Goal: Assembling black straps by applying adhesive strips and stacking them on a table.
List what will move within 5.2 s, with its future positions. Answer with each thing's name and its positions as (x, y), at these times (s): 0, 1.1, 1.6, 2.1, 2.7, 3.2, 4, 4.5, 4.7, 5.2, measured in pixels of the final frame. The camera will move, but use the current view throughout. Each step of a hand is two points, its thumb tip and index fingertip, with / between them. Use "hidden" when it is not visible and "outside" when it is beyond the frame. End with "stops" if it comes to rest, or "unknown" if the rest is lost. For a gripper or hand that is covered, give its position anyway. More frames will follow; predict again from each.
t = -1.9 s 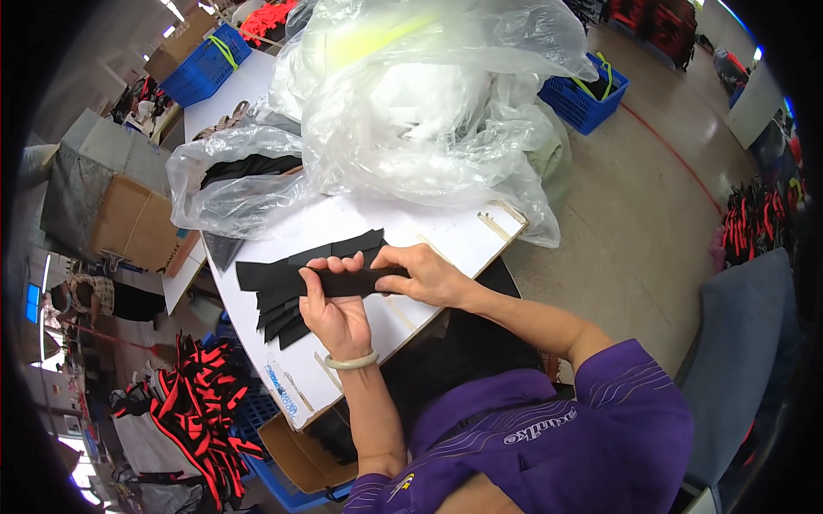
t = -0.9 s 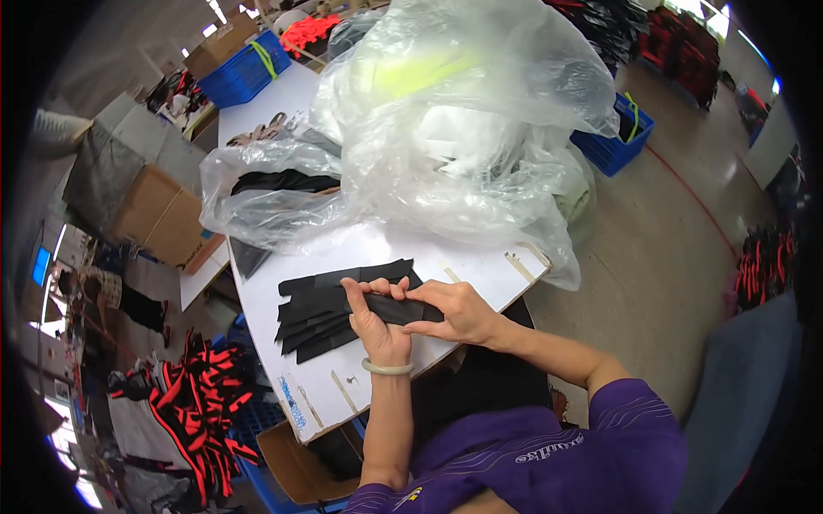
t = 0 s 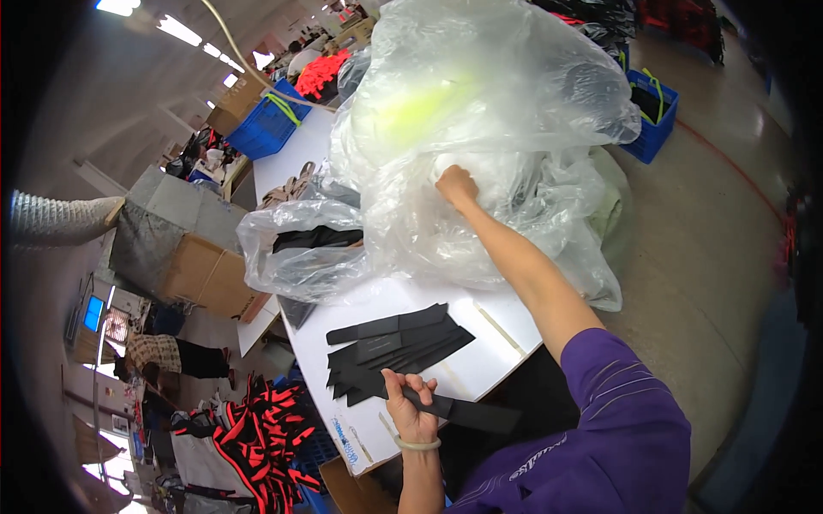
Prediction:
black strap with gray sleeve: (422, 401) (404, 378) (401, 400) (399, 394) (397, 399) stops
small white strip: hidden (404, 352) (416, 382) (437, 401) (430, 402) (442, 411) (433, 412) (422, 413) (420, 411) hidden
left hand: (378, 374)/(402, 381) (404, 357)/(400, 338) (407, 378)/(403, 374) (336, 377)/(362, 381) (326, 393)/(356, 394) (347, 381)/(373, 391) (335, 393)/(364, 400) (336, 395)/(363, 400) (341, 392)/(365, 398) (345, 388)/(368, 395)
right hand: (440, 180)/(444, 181) (446, 358)/(443, 352) (422, 391)/(427, 377) (446, 409)/(451, 393) (431, 402)/(445, 395) (432, 409)/(446, 404) (451, 414)/(453, 407) (439, 420)/(437, 416) (437, 416)/(430, 413) (447, 428)/(420, 411)

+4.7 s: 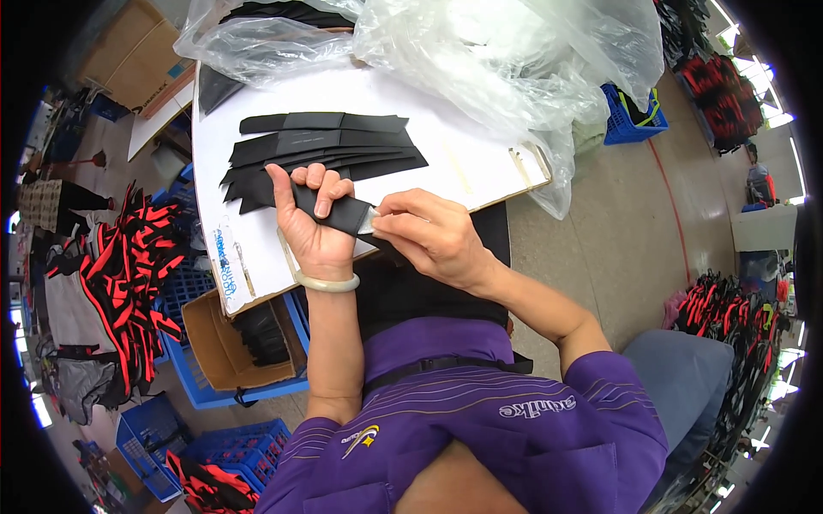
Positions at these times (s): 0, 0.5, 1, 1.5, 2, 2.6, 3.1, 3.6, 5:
black strap with gray sleeve: (331, 208) (333, 209) (332, 205) (354, 207) (425, 197) stops
left hand: (264, 170)/(295, 186) (271, 167)/(298, 184) (287, 171)/(328, 190) (338, 184)/(380, 155) (427, 244)/(433, 201) (448, 234)/(446, 197) (447, 233)/(453, 193) (450, 233)/(454, 193) (440, 234)/(456, 195)
right hand: (385, 235)/(384, 226) (382, 260)/(363, 223) (401, 260)/(393, 218) (415, 219)/(414, 210) (470, 216)/(465, 183) (477, 216)/(471, 191) (479, 209)/(471, 191) (482, 210)/(473, 191) (497, 182)/(509, 173)

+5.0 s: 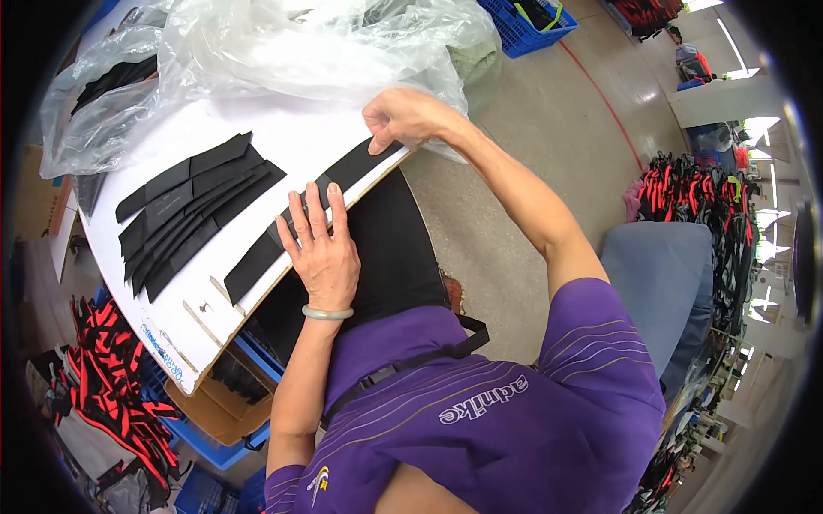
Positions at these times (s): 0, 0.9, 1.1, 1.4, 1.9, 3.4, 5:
black strap with gray sleeve: (309, 203) (287, 230) (213, 298) (179, 313) (172, 328) stops
black strap with gray sleeve: (171, 177) (171, 177) (171, 177) (171, 177) (139, 211) (208, 204) (189, 230)
left hand: (337, 233)/(334, 189) (350, 244)/(319, 205) (256, 306)/(228, 285) (216, 306)/(193, 298) (186, 291)/(158, 278) (163, 175)/(196, 194) (213, 202)/(210, 172)
right hand: (378, 151)/(390, 135) (371, 134)/(379, 124) (230, 211)/(216, 194) (192, 214)/(177, 200) (166, 201)/(164, 182) (286, 59)/(296, 57) (229, 179)/(233, 175)

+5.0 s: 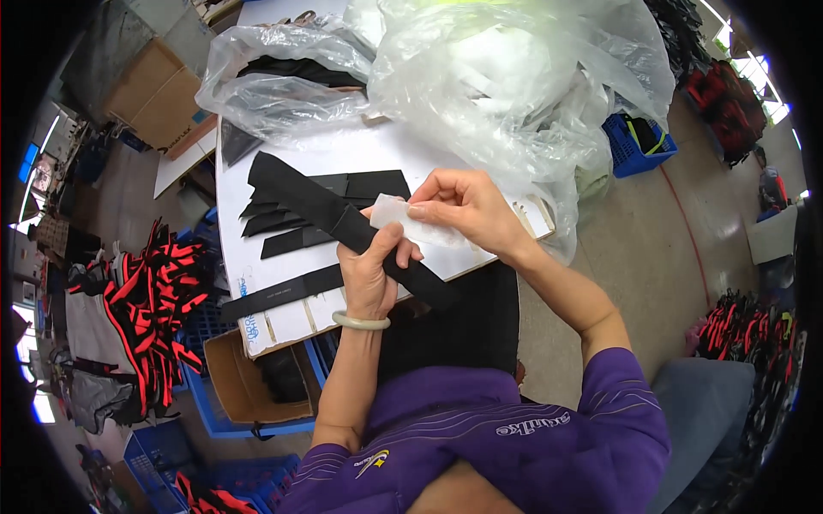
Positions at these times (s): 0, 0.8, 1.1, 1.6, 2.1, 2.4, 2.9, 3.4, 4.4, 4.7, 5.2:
black strap with gray sleeve: (360, 233) (341, 274) (331, 267) (339, 269) (342, 273) (341, 276) (333, 268) (367, 280) (401, 273) (403, 279) (384, 264)
small white strip: (411, 220) (384, 255) (397, 287) (392, 289) (381, 297) hidden hidden hidden hidden hidden hidden
left hand: (395, 223)/(395, 200) (362, 249)/(364, 241) (284, 226)/(311, 240) (292, 231)/(328, 248) (299, 231)/(330, 253) (296, 233)/(329, 255) (289, 232)/(328, 249) (416, 282)/(389, 265) (434, 256)/(417, 266) (446, 261)/(417, 270) (351, 224)/(388, 202)
right hand: (417, 213)/(417, 211) (381, 270)/(392, 251) (402, 297)/(421, 282) (380, 288)/(401, 278) (387, 286)/(393, 275) (381, 288)/(390, 273) (379, 292)/(394, 271) (408, 317)/(419, 277) (452, 287)/(448, 269) (452, 285)/(449, 271) (443, 277)/(448, 272)

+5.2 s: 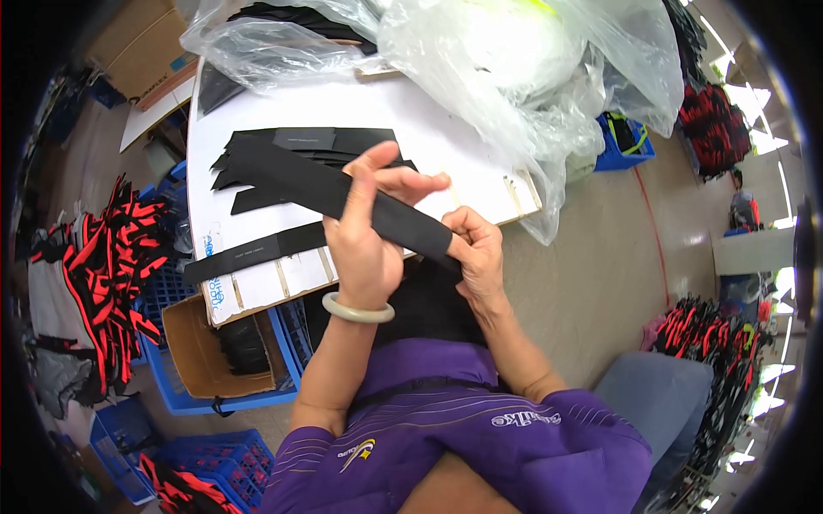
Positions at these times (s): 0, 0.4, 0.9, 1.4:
black strap with gray sleeve: (383, 216) (369, 211) (422, 224) (432, 221)
left hand: (355, 167)/(396, 148) (336, 166)/(368, 140) (318, 245)/(318, 226) (428, 276)/(445, 230)
right hand: (437, 237)/(442, 234) (437, 236)/(430, 224) (464, 230)/(463, 223) (474, 232)/(469, 220)

